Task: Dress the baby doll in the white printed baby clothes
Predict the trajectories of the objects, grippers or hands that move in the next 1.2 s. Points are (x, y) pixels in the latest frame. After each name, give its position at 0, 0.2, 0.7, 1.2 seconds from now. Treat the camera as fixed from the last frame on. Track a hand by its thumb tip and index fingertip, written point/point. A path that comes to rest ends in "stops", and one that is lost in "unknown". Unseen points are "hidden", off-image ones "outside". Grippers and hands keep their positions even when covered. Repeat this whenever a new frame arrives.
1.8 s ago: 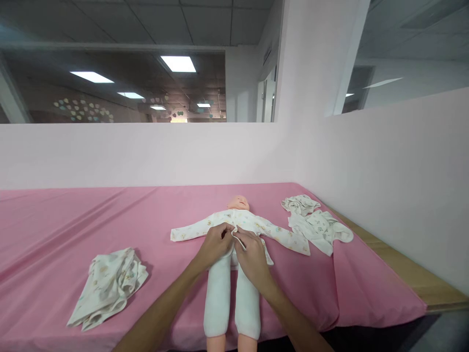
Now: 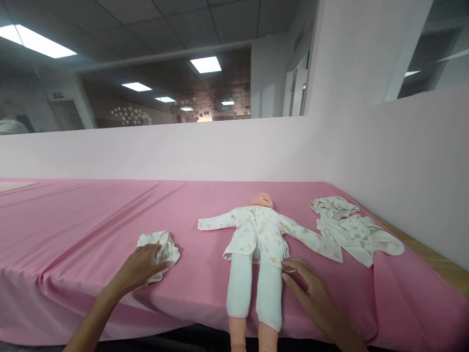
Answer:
white printed baby pants: (160, 252) (159, 254) (210, 249) (221, 234)
left hand: (165, 259)/(160, 254) (160, 258)/(161, 257) (197, 222)/(194, 234) (191, 160)/(198, 170)
right hand: (285, 271)/(280, 265) (287, 274)/(281, 267) (253, 254)/(242, 232) (287, 191)/(278, 195)

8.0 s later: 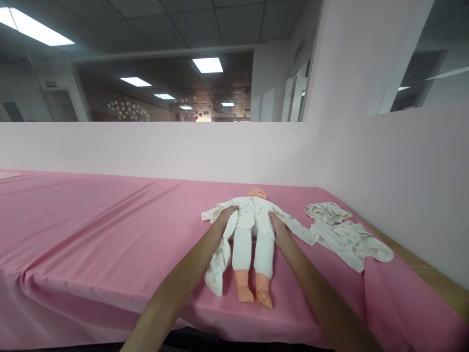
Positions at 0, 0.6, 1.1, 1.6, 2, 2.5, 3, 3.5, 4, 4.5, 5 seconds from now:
white printed baby pants: (220, 259) (210, 288) (219, 307) (220, 313) (222, 318) (220, 310) (228, 288) (235, 295) (227, 313) (250, 310) (260, 282)
baby doll in white printed top: (254, 225) (253, 226) (251, 222) (242, 231) (243, 230) (244, 228) (244, 225) (249, 227) (253, 227) stops
left hand: (242, 206)/(241, 209) (206, 264)/(211, 258) (214, 266)/(221, 264) (210, 254)/(227, 251) (216, 255)/(229, 254) (220, 261)/(228, 266) (223, 279)/(229, 263) (224, 283)/(223, 261) (259, 286)/(269, 269) (234, 296)/(250, 259) (223, 275)/(232, 246)
right hand: (267, 212)/(262, 213) (256, 272)/(229, 272) (231, 249)/(218, 239) (220, 278)/(211, 273) (226, 277)/(222, 277) (232, 277)/(223, 277) (237, 251)/(237, 251) (251, 269)/(250, 256) (228, 346)/(227, 319) (260, 325)/(248, 296) (279, 281)/(276, 278)

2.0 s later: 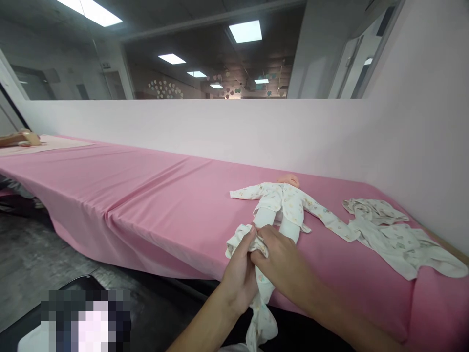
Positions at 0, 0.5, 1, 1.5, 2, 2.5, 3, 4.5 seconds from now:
white printed baby pants: (259, 279) (257, 273) (264, 258) (266, 266) (255, 278) (282, 281) (295, 260) (301, 267)
baby doll in white printed top: (281, 210) (282, 208) (282, 206) (283, 210) (291, 210) stops
left hand: (257, 226)/(269, 228) (259, 233)/(266, 238) (262, 248)/(266, 236) (256, 253)/(255, 235) (295, 263)/(306, 251) (265, 266)/(285, 238) (257, 246)/(267, 223) (292, 237)/(286, 227)
right hand: (262, 248)/(259, 247) (266, 250)/(258, 247) (272, 228)/(272, 229) (286, 247)/(285, 236) (257, 303)/(255, 283) (293, 295)/(281, 269) (319, 264)/(317, 260) (294, 217)/(289, 230)

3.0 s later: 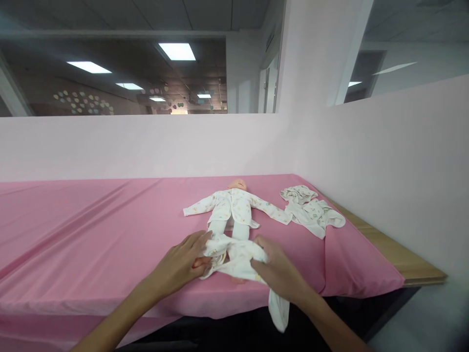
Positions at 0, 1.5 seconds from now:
left hand: (207, 260)/(215, 232) (234, 239)/(229, 231)
right hand: (256, 255)/(254, 253) (235, 220)/(235, 232)

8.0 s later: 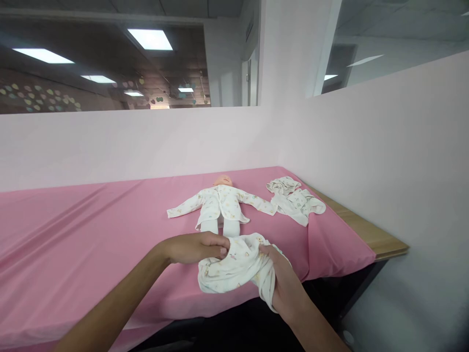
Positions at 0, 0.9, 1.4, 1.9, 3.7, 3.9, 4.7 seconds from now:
white printed baby pants: (238, 262) (228, 291) (244, 288) (246, 284) (250, 260) (249, 256) (237, 260)
left hand: (226, 251)/(220, 261) (229, 253)/(243, 254) (236, 236)/(251, 231) (250, 232)/(252, 228) (241, 250)/(252, 251) (240, 249)/(248, 244) (227, 255)/(227, 243)
right hand: (256, 242)/(248, 235) (235, 267)/(235, 270) (246, 279)/(238, 280) (240, 298)/(243, 286) (245, 246)/(249, 254) (249, 250)/(247, 251) (269, 239)/(264, 238)

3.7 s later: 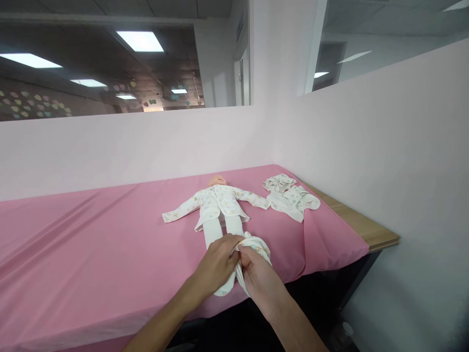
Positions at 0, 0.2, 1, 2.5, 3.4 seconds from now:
white printed baby pants: (245, 258) (245, 255) (233, 259) (226, 249) (224, 247)
left hand: (236, 249)/(247, 249) (235, 248)/(244, 243) (222, 255)/(222, 242) (206, 227)/(207, 233) (199, 225)/(196, 232)
right hand: (239, 244)/(244, 252) (244, 249)/(242, 249) (264, 236)/(259, 236) (242, 221)/(243, 228) (236, 212)/(243, 219)

